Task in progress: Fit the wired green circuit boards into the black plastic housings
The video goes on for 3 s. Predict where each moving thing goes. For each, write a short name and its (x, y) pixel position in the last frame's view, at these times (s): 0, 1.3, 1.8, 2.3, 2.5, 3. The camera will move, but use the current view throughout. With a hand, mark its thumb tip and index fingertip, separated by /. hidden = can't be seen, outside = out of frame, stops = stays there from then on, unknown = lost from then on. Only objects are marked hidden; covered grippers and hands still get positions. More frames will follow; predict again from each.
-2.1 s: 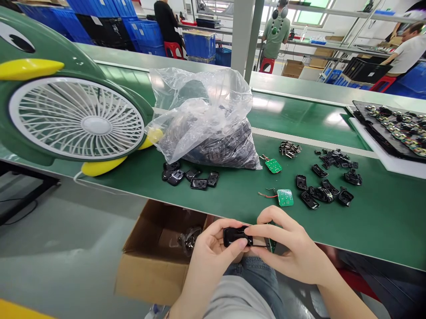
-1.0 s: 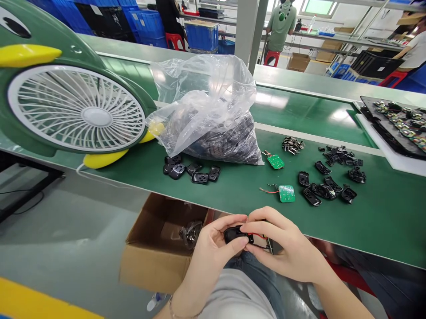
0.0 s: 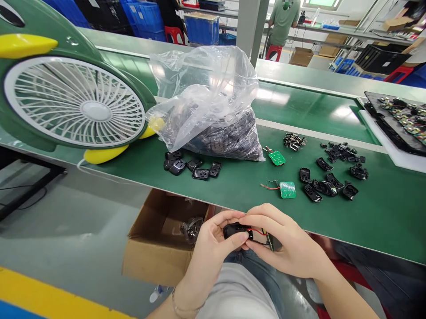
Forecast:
black plastic housing: (237, 231) (233, 233) (234, 229) (237, 227) (238, 226) (244, 194)
wired green circuit board: (270, 239) (267, 233) (264, 228) (265, 227) (264, 224) (294, 192)
left hand: (251, 233)/(245, 217) (245, 235)/(242, 225) (246, 228)/(240, 218) (246, 227)/(240, 225) (244, 222)/(239, 224) (251, 193)/(246, 196)
right hand: (250, 242)/(239, 226) (252, 232)/(245, 233) (250, 224)/(246, 227) (252, 223)/(246, 225) (252, 219)/(246, 220) (281, 182)/(275, 183)

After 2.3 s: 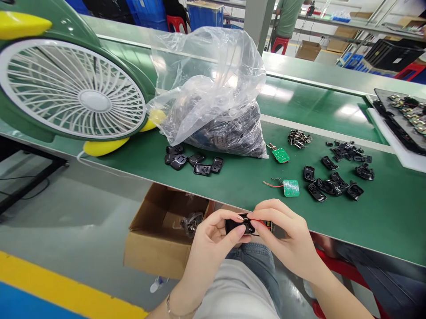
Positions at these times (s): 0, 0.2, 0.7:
black plastic housing: (239, 225) (240, 223) (246, 191)
wired green circuit board: (268, 226) (268, 222) (299, 191)
left hand: (249, 225)/(242, 222) (247, 220)/(241, 222) (254, 190)/(248, 193)
right hand: (255, 221)/(248, 222) (254, 217)/(249, 218) (285, 179)/(279, 180)

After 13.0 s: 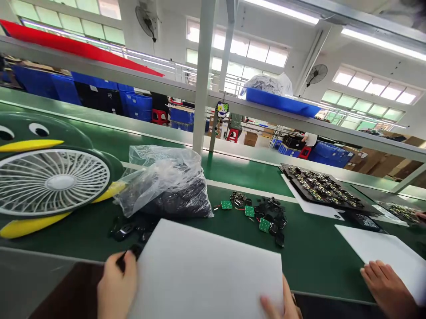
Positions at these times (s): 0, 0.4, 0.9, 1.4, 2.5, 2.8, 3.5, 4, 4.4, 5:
black plastic housing: (128, 258) (169, 259) (206, 233) (227, 234) (219, 214) (223, 218) (225, 224) (224, 218) (226, 224) (225, 233)
white foam sheet: (206, 279) (224, 268) stops
left hand: (130, 250)/(128, 256) (165, 255)/(167, 261) (208, 231)/(205, 239) (232, 225)/(225, 231) (224, 216)/(224, 213) (222, 218)/(225, 213) (221, 226)/(225, 216) (221, 219)/(223, 213) (222, 219)/(223, 213) (221, 226)/(224, 222)
right hand: (263, 252)/(262, 241) (266, 248)/(273, 230) (319, 283)/(313, 272) (369, 265)/(363, 270) (216, 224)/(215, 226) (225, 222)/(222, 213) (229, 218)/(227, 217) (231, 220)/(229, 209) (229, 224)/(224, 220) (227, 233)/(226, 229)

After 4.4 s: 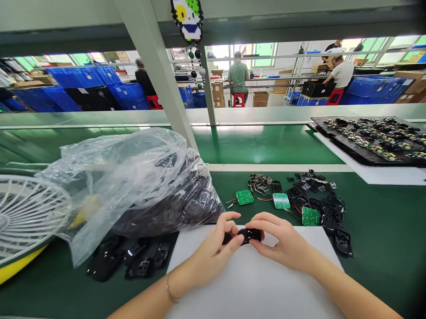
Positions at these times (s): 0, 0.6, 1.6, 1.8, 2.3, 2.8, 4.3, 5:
black plastic housing: (249, 235) (250, 247) (256, 253) (244, 259) (249, 245) stops
wired green circuit board: (244, 197) (244, 197) (244, 197) (244, 197) (244, 197) (255, 198) (272, 230) (273, 235)
left hand: (240, 234)/(241, 219) (241, 246)/(245, 235) (258, 233)/(259, 230) (249, 258)/(249, 245) (221, 243)/(228, 244) (211, 253)/(225, 248) (262, 253)/(262, 226) (246, 221)/(249, 222)
right hand: (254, 240)/(244, 234) (253, 251)/(251, 246) (248, 256)/(243, 253) (235, 264)/(234, 268) (262, 209)/(252, 199) (240, 197)/(233, 197) (274, 241)/(260, 213) (270, 243)/(253, 233)

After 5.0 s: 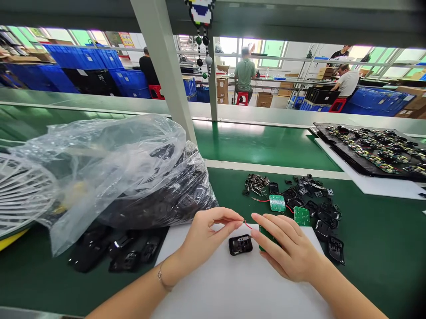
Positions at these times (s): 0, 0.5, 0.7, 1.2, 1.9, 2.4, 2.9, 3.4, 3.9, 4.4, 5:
wired green circuit board: (268, 237) (267, 230) (269, 232) (270, 232) (265, 245) (273, 231) (268, 223) (276, 237) (272, 235) (269, 232) (269, 233)
left hand: (241, 221)/(244, 223) (239, 215)/(235, 223) (237, 219)/(234, 227) (240, 230)/(247, 225) (240, 231)/(246, 234) (237, 215)/(236, 220) (241, 217)/(234, 224) (233, 230)/(233, 233) (239, 237)/(246, 234) (240, 234)/(245, 234) (238, 226)/(241, 231)
right hand: (263, 246)/(247, 233) (266, 237)/(254, 221) (268, 242)/(252, 224) (263, 237)/(259, 218) (260, 248)/(252, 232) (267, 235)/(263, 218) (263, 231)/(258, 203) (260, 231)/(249, 223) (254, 233)/(242, 232) (257, 230)/(249, 235) (255, 240)/(248, 228)

